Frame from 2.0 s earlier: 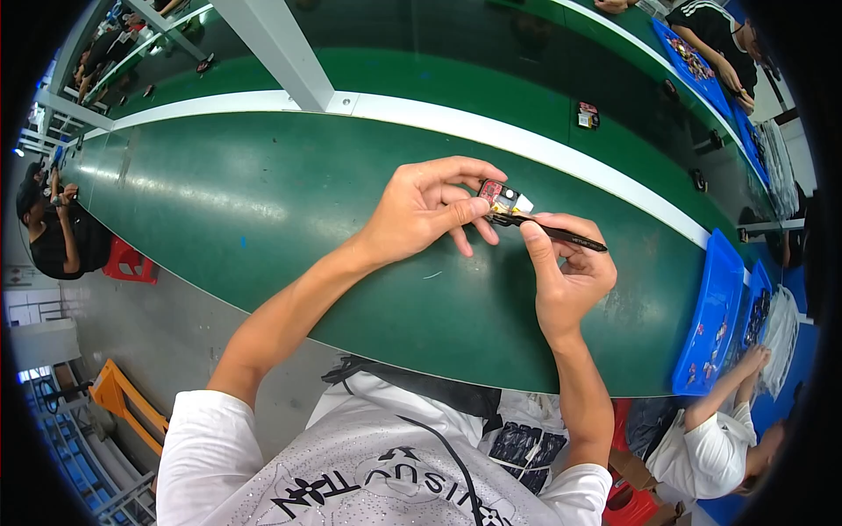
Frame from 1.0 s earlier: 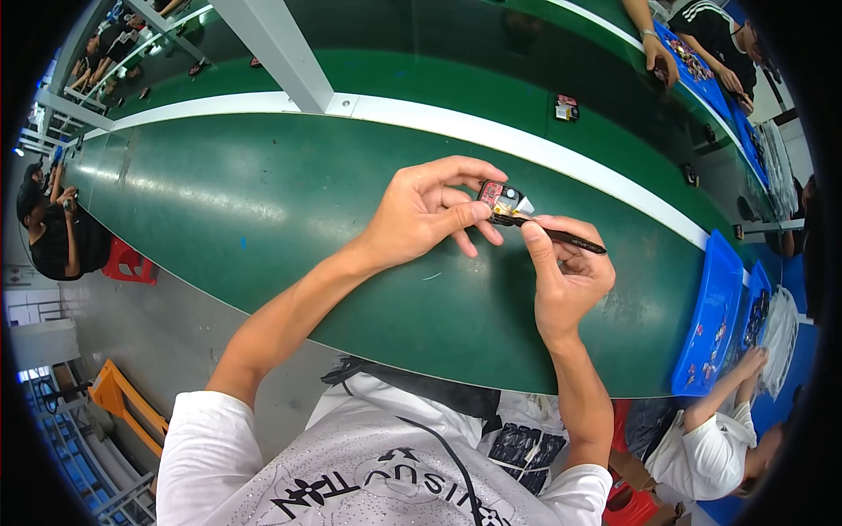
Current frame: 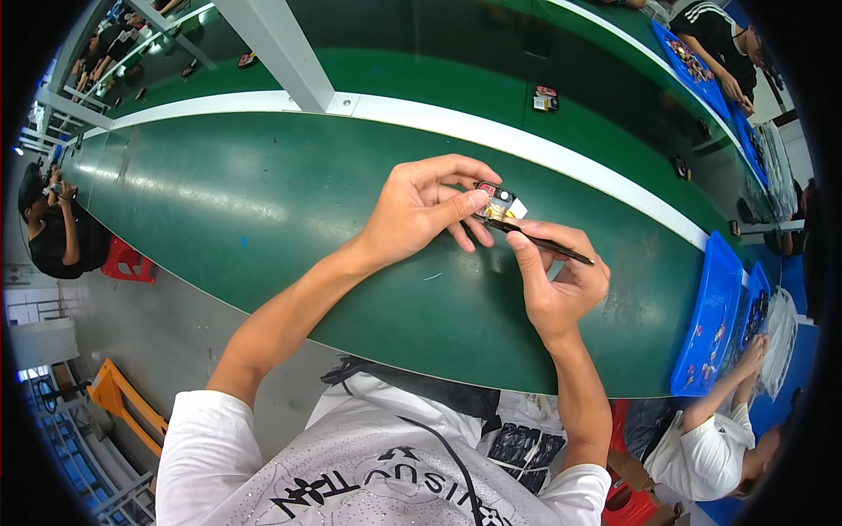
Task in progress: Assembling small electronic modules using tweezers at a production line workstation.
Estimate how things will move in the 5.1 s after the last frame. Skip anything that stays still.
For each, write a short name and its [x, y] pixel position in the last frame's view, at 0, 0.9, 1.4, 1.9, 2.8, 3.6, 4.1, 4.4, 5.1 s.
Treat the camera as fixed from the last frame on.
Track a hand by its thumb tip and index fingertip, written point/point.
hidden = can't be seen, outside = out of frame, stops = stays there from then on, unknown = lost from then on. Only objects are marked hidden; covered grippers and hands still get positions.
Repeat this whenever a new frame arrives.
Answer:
black tweezers: [537, 242] [532, 247] [543, 221] [526, 222] [548, 216] [545, 215] [543, 218] [544, 229] [541, 232]
small black electronic module with battery: [496, 204] [488, 210] [450, 55] [318, 39] stops
small black electronic module with battery: [545, 99] [545, 99] [545, 99] [545, 99] [489, 196] [494, 205] [496, 207] stops
left hand: [483, 195]/[495, 180] [482, 201]/[486, 189] [439, 56]/[436, 54] [503, 69]/[500, 63] [480, 187]/[486, 179] [485, 198]/[492, 188] [485, 190]/[496, 189] [484, 187]/[498, 192] [485, 185]/[503, 188]
right hand: [516, 231]/[529, 224] [504, 233]/[516, 232] [522, 213]/[535, 205] [507, 214]/[520, 209] [529, 214]/[540, 207] [529, 212]/[535, 208] [530, 215]/[538, 208] [522, 222]/[534, 218] [518, 226]/[528, 220]

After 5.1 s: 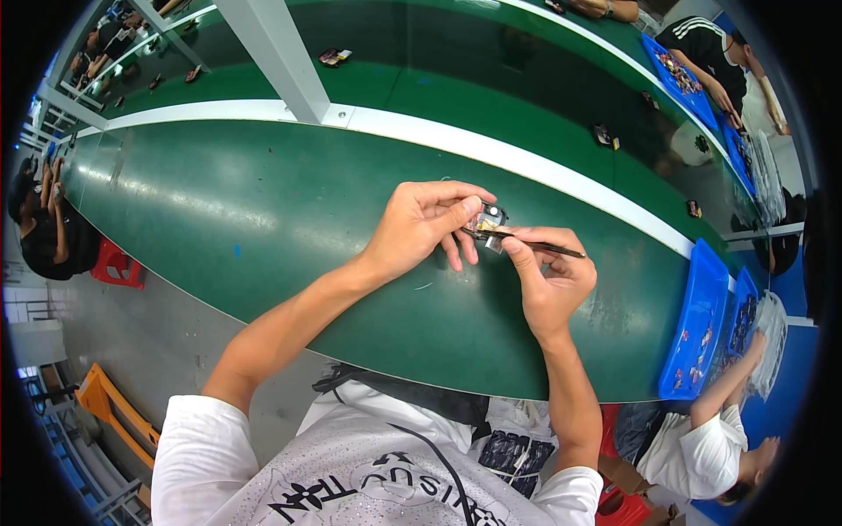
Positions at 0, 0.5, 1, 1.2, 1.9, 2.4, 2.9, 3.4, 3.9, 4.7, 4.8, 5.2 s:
black tweezers: [529, 243] [528, 244] [528, 242] [525, 244] [522, 254] [523, 256] [521, 255] [502, 256] [532, 215] [509, 221] [516, 221] [509, 224]
small black electronic module with battery: [488, 225] [486, 224] [481, 218] [478, 217] [478, 225] [488, 219] [488, 221] [564, 253] [507, 129] [421, 30] stops
small black electronic module with battery: [604, 135] [604, 135] [604, 135] [604, 135] [604, 135] [604, 135] [604, 135] [604, 135] [604, 135] [604, 135] [604, 135] [553, 98]
left hand: [476, 199]/[493, 201] [475, 198]/[491, 203] [472, 199]/[486, 201] [471, 198]/[484, 200] [474, 202]/[486, 206] [476, 208]/[481, 204] [475, 218]/[480, 206] [463, 218]/[471, 210] [440, 110]/[443, 107] [491, 68]/[485, 65] [508, 74]/[498, 72] [488, 86]/[480, 79]
right hand: [507, 238]/[517, 232] [506, 239]/[517, 233] [508, 236]/[519, 231] [507, 239]/[518, 233] [499, 244]/[510, 240] [495, 244]/[505, 243] [491, 244]/[502, 243] [478, 246]/[486, 241] [517, 211]/[527, 208] [495, 216]/[504, 203] [500, 216]/[510, 205] [493, 219]/[502, 209]

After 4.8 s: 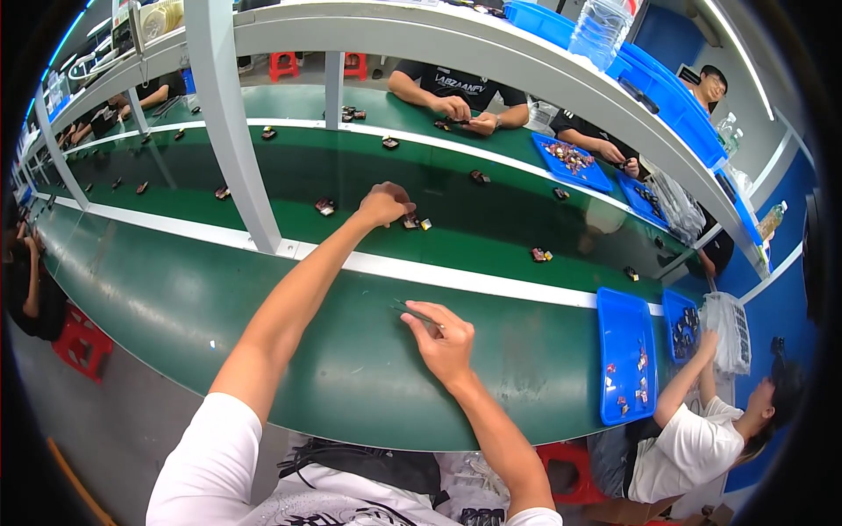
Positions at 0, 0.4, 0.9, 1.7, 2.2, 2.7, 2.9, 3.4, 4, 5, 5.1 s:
black tweezers: [421, 317] [417, 321] [415, 323] [418, 321] [419, 323] [426, 319] [428, 317] [426, 319] [437, 329] stops
small black electronic module with battery: [413, 222] [418, 224] [415, 235] [389, 298] [395, 296] [394, 299] [398, 300] [397, 301] [379, 307] [384, 314] [384, 314]
left hand: [413, 207]/[407, 207] [401, 219]/[394, 213] [376, 222]/[372, 227] [351, 288]/[348, 291] [358, 292]/[355, 295] [364, 300]/[362, 301] [368, 303]/[367, 302] [367, 308]/[367, 303] [389, 319]/[395, 311] [392, 323]/[400, 317] [393, 323]/[401, 317]
right hand: [409, 316]/[414, 306] [404, 319]/[409, 310] [405, 319]/[411, 310] [408, 320]/[412, 309] [407, 322]/[412, 310] [412, 321]/[417, 314] [415, 317]/[420, 313] [415, 321]/[419, 314] [424, 332]/[434, 324] stops

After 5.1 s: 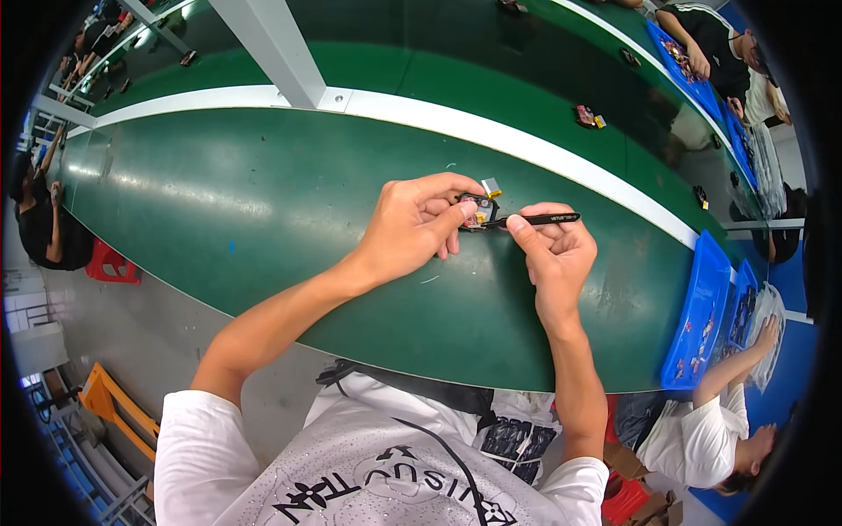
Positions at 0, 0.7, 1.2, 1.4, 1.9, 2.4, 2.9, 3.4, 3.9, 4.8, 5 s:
black tweezers: [529, 221] [529, 221] [536, 231] [538, 238] [534, 243] [530, 247] [529, 245] [522, 257] [504, 264] [530, 222] [529, 223]
small black electronic module with battery: [478, 212] [479, 214] [483, 218] [483, 215] [483, 214] [484, 215] [482, 213] [480, 214] [473, 223] [368, 40] [368, 40]
small black electronic module with battery: [588, 117] [588, 117] [588, 117] [588, 117] [588, 117] [588, 117] [588, 117] [588, 117] [588, 117] [588, 117] [466, 77]
left hand: [470, 206]/[481, 197] [470, 206]/[480, 201] [472, 196]/[490, 201] [471, 194]/[489, 197] [469, 193]/[489, 195] [470, 194]/[490, 193] [472, 197]/[488, 196] [476, 211]/[487, 199] [469, 218]/[475, 208] [476, 55]/[453, 63] [479, 67]/[453, 68]
right hand: [513, 222]/[525, 212] [516, 222]/[524, 214] [515, 232]/[531, 224] [511, 234]/[530, 229] [509, 237]/[525, 233] [507, 239]/[524, 236] [505, 239]/[522, 233] [495, 245]/[505, 247] [483, 252]/[488, 253] [510, 218]/[525, 210] [510, 220]/[525, 214]

